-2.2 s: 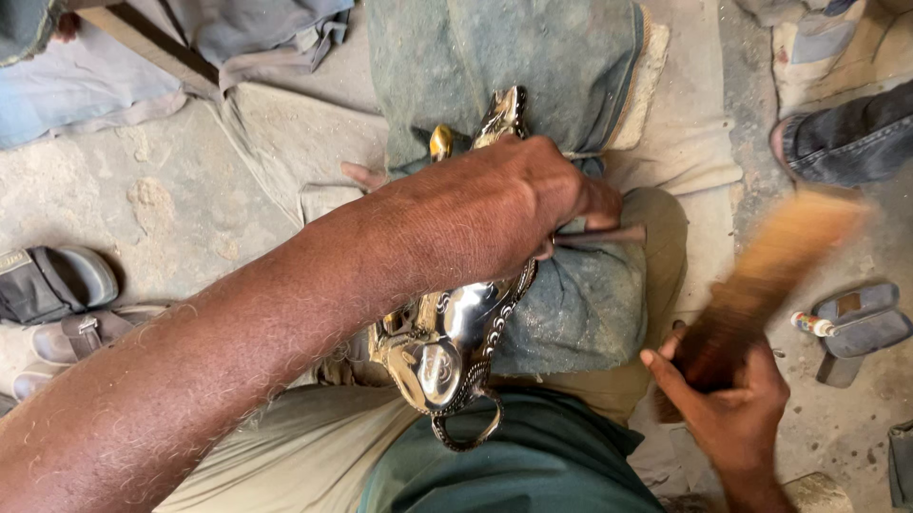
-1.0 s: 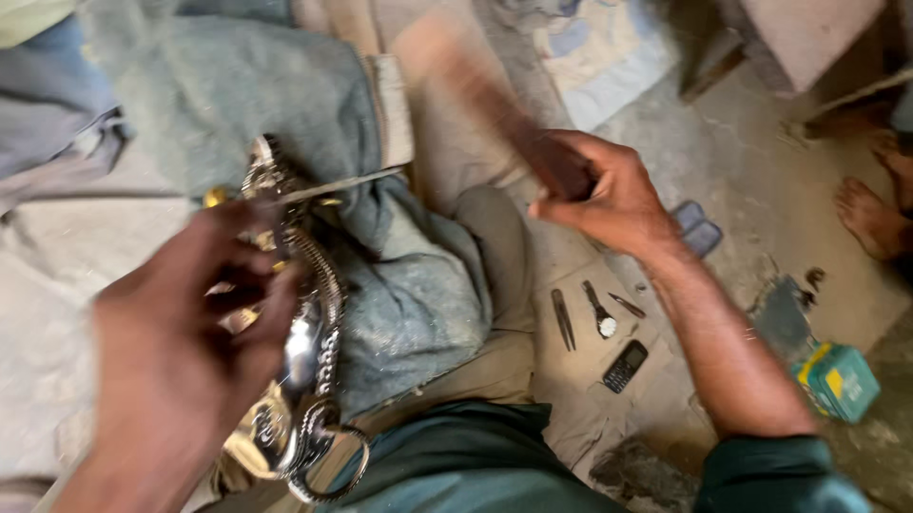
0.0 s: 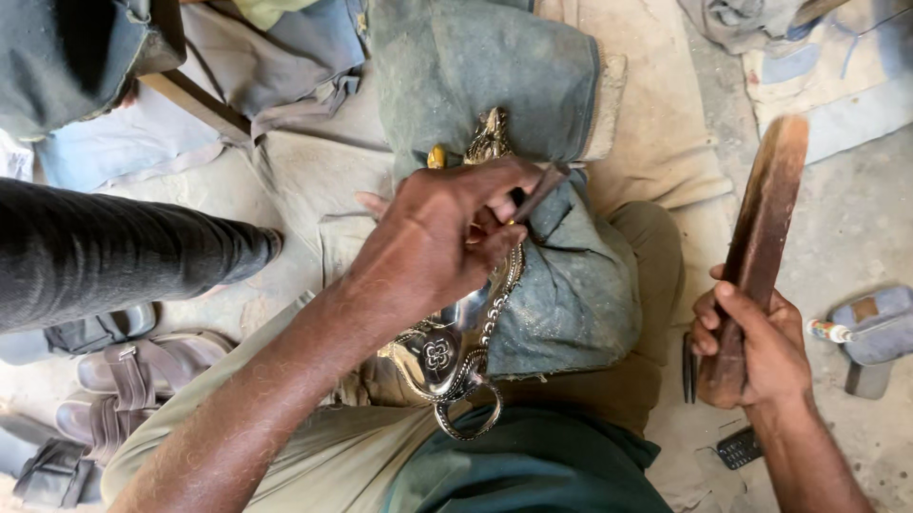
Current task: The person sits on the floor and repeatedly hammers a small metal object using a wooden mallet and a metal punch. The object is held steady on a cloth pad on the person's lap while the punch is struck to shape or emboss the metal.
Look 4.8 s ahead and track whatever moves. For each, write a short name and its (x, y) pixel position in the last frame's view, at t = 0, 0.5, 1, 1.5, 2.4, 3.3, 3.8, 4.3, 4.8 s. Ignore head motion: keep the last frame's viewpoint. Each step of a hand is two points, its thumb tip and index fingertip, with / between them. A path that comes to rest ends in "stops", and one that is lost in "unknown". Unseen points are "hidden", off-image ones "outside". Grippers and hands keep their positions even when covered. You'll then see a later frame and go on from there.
wooden mallet stick: (753, 259) (766, 220) (678, 311) (754, 337) (685, 267) (779, 149) (616, 109) (613, 83) (660, 43)
metal punch: (536, 195) (549, 200) (572, 228) (577, 217) (561, 208) (497, 176) (469, 175) (480, 170) (480, 172)
left hand: (500, 224)/(534, 177) (519, 231)/(556, 176) (524, 217)/(582, 214) (530, 226)/(591, 202) (509, 206)/(563, 185) (486, 220)/(490, 172) (479, 220)/(457, 174) (484, 220)/(471, 175) (493, 224)/(471, 180)
right hand: (724, 290)/(719, 276) (680, 317)/(698, 273) (644, 372)/(660, 342) (641, 386)/(660, 363) (669, 330)/(690, 296) (699, 224)/(720, 150) (691, 171)/(661, 101) (695, 138)/(657, 64) (690, 127)/(665, 53)

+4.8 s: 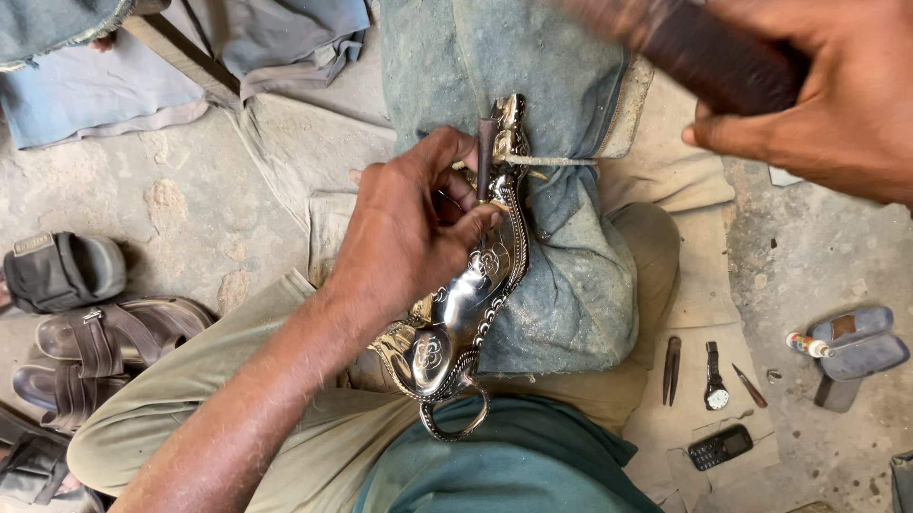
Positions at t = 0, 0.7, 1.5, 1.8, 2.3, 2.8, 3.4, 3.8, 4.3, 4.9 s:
wooden mallet stick: (685, 40) (832, 40) (707, 210) (774, 234) (851, 263) (835, 336) (782, 166) (754, 166) (651, 55) outside
metal punch: (485, 160) (474, 169) (555, 182) (567, 191) (583, 222) (562, 159) (558, 169) (551, 170) (497, 155) (467, 166)
left hand: (494, 215)/(475, 168) (491, 214)/(467, 174) (527, 221)/(550, 165) (532, 227)/(563, 167) (542, 236)/(606, 194) (539, 202)/(579, 152) (526, 206)/(563, 146) (530, 207)/(554, 148) (513, 206)/(495, 160) (496, 205)/(472, 159)
right hand: (704, 132)/(688, 51) (736, 131)/(718, 78) (697, 295)/(707, 255) (687, 323)/(698, 293) (719, 337)/(731, 324) (712, 358)/(730, 334) (774, 269)/(799, 202) (789, 247)/(807, 178) (778, 92)/(750, 21) (751, 15)/(782, 2)

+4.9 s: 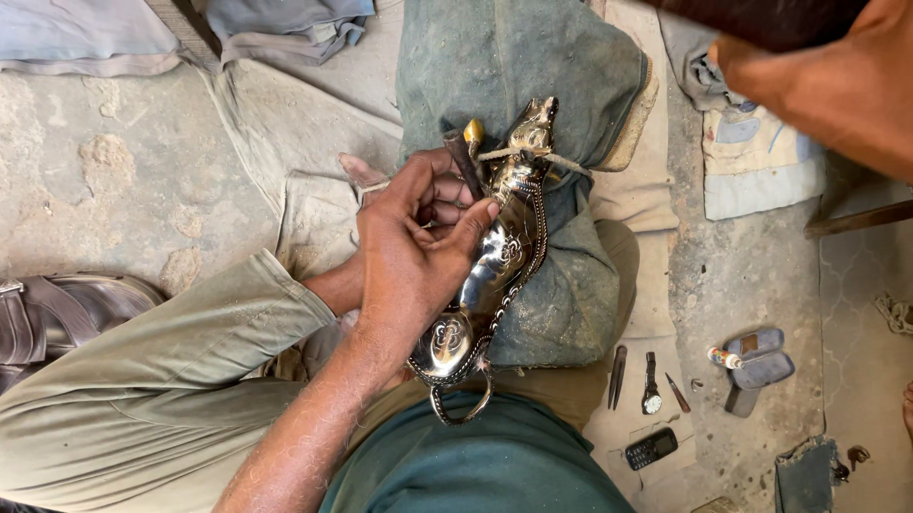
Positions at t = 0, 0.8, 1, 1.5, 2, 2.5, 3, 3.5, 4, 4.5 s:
wooden mallet stick: (763, 17) (540, 57) (559, 77) (627, 84) (701, 91) (693, 148) (802, 234) (783, 288) (788, 346) (726, 232)
metal punch: (465, 165) (459, 177) (463, 179) (470, 168) (499, 164) (536, 173) (568, 210) (580, 231) (555, 225) (572, 188)
left hand: (489, 206)/(471, 159) (491, 211)/(466, 184) (493, 214)/(466, 190) (496, 204)/(478, 167) (503, 211)/(499, 143) (516, 223)/(533, 160) (537, 242)/(577, 183) (546, 242)/(595, 210) (533, 241)/(579, 215) (533, 200)/(575, 159)
right hand: (718, 71)/(740, 65) (696, 85)/(716, 62) (698, 94)/(721, 71) (752, 107)/(775, 97) (725, 187)/(735, 72) (724, 242)/(723, 141) (713, 308)/(763, 279) (690, 320)/(712, 314) (707, 314)/(736, 306) (672, 311)/(696, 272)

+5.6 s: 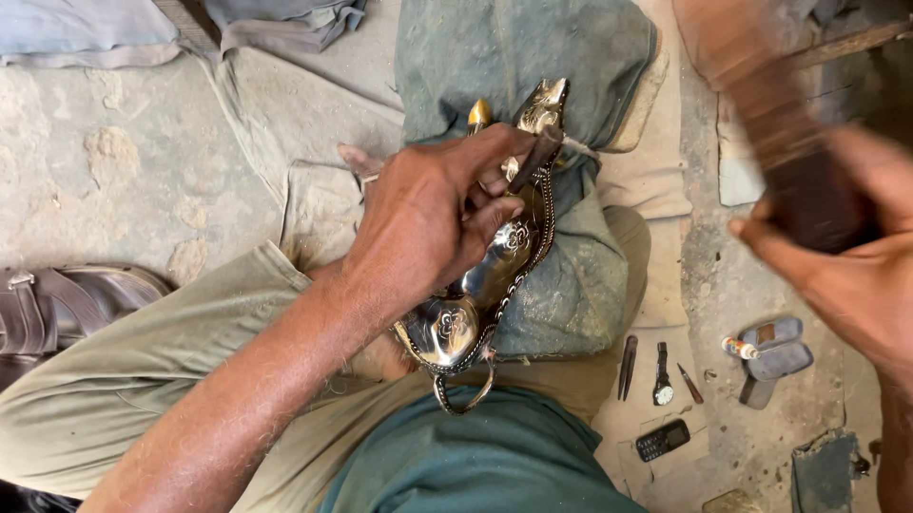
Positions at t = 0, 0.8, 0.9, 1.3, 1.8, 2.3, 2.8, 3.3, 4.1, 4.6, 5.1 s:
wooden mallet stick: (778, 128) (676, 43) (603, 87) (651, 102) (846, 175) (654, 143) (646, 174) (645, 132) (667, 227) (702, 311) (724, 388)
metal punch: (534, 161) (474, 173) (466, 174) (497, 180) (480, 190) (467, 188) (488, 206) (495, 169) (554, 218) (580, 244) (585, 279)
left hand: (518, 202)/(534, 137) (496, 216)/(468, 187) (495, 214)/(468, 197) (513, 214)/(493, 191) (495, 227)/(467, 208) (497, 226)/(455, 220) (504, 233)/(472, 210) (499, 218)/(484, 175) (521, 243)/(550, 196) (532, 233)/(580, 225) (548, 246)/(574, 263)
right hand: (748, 214)/(765, 194) (726, 143)/(705, 62) (726, 143)/(710, 62) (764, 161)/(754, 74) (765, 197)/(775, 187) (776, 197)/(743, 98) (736, 183)/(710, 129) (737, 198)/(711, 121) (700, 289)/(735, 239) (639, 343)/(659, 332) (616, 364)/(644, 361)

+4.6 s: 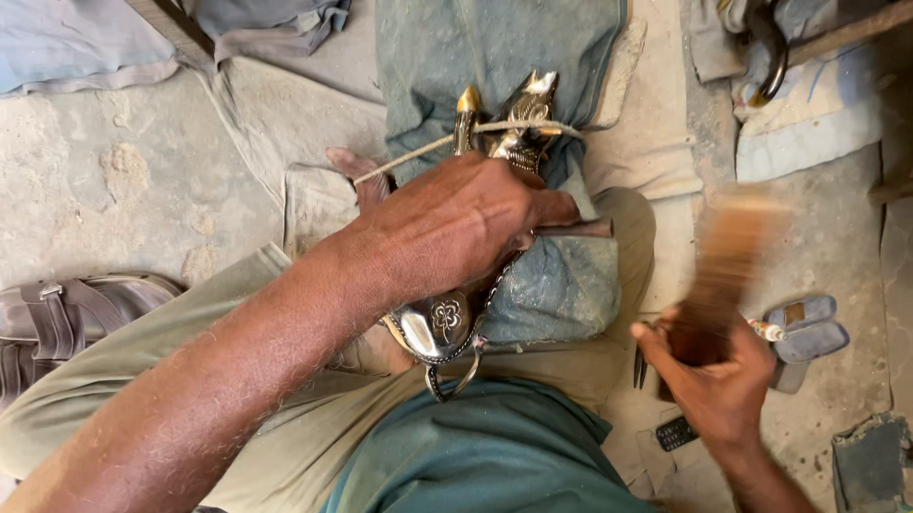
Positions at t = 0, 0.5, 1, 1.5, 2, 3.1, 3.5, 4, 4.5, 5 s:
wooden mallet stick: (716, 292) (744, 372) (805, 252) (787, 124) (775, 99) (724, 57) (740, 138) (640, 324) (683, 354) (717, 341)
metal punch: (573, 228) (581, 264) (524, 166) (524, 166) (501, 165) (468, 157) (541, 185) (580, 257) (579, 272) (574, 238)
left hand: (523, 219)/(573, 209) (540, 232)/(569, 248) (508, 204)/(528, 142) (498, 201)/(523, 139) (487, 213)/(490, 150) (479, 210)/(454, 151) (522, 220)/(550, 171) (558, 234)/(606, 243) (563, 240)/(573, 260) (529, 209)/(592, 212)
right hand: (651, 328)/(671, 316) (629, 351)/(658, 347) (712, 315)/(753, 268) (693, 224)/(727, 156) (677, 186)/(685, 132) (633, 114)/(651, 75) (694, 186)/(727, 108) (584, 377)/(611, 350) (597, 375)/(625, 360) (605, 357)/(629, 346)

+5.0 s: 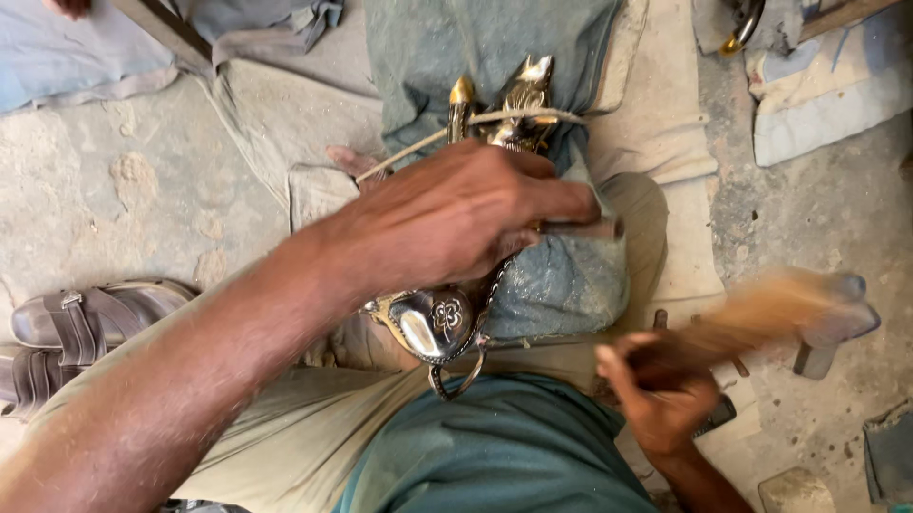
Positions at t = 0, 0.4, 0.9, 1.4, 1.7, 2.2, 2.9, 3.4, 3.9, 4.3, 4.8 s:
wooden mallet stick: (735, 328) (804, 246) (818, 120) (675, 150) (774, 235) (677, 333) (792, 128) (552, 69) (736, 54) (805, 121) (569, 159)
metal punch: (579, 228) (480, 170) (484, 181) (527, 192) (560, 210) (568, 264) (442, 170) (453, 171) (450, 189) (357, 223) (327, 218)
shiny metal animal figurine: (479, 228) (479, 228) (479, 228) (479, 228) (479, 228) (479, 228) (479, 228) (479, 228) (479, 228) (479, 228) (465, 213)
left hand: (532, 200)/(598, 200) (490, 217)/(463, 185) (492, 227)/(475, 174) (512, 222)/(526, 172) (502, 214)/(561, 185) (541, 233)/(577, 253) (471, 212)/(435, 165) (476, 220)/(445, 167) (471, 224)/(438, 200) (416, 234)/(370, 222) (363, 218)/(334, 219)
right hand: (618, 347)/(642, 335) (716, 277)/(755, 231) (709, 186)/(720, 162) (698, 217)/(704, 166) (678, 287)/(709, 250) (616, 347)/(644, 332) (682, 223)/(707, 121) (669, 129)/(599, 68) (670, 121)/(658, 37) (701, 199)/(742, 155) (519, 245)/(528, 176)

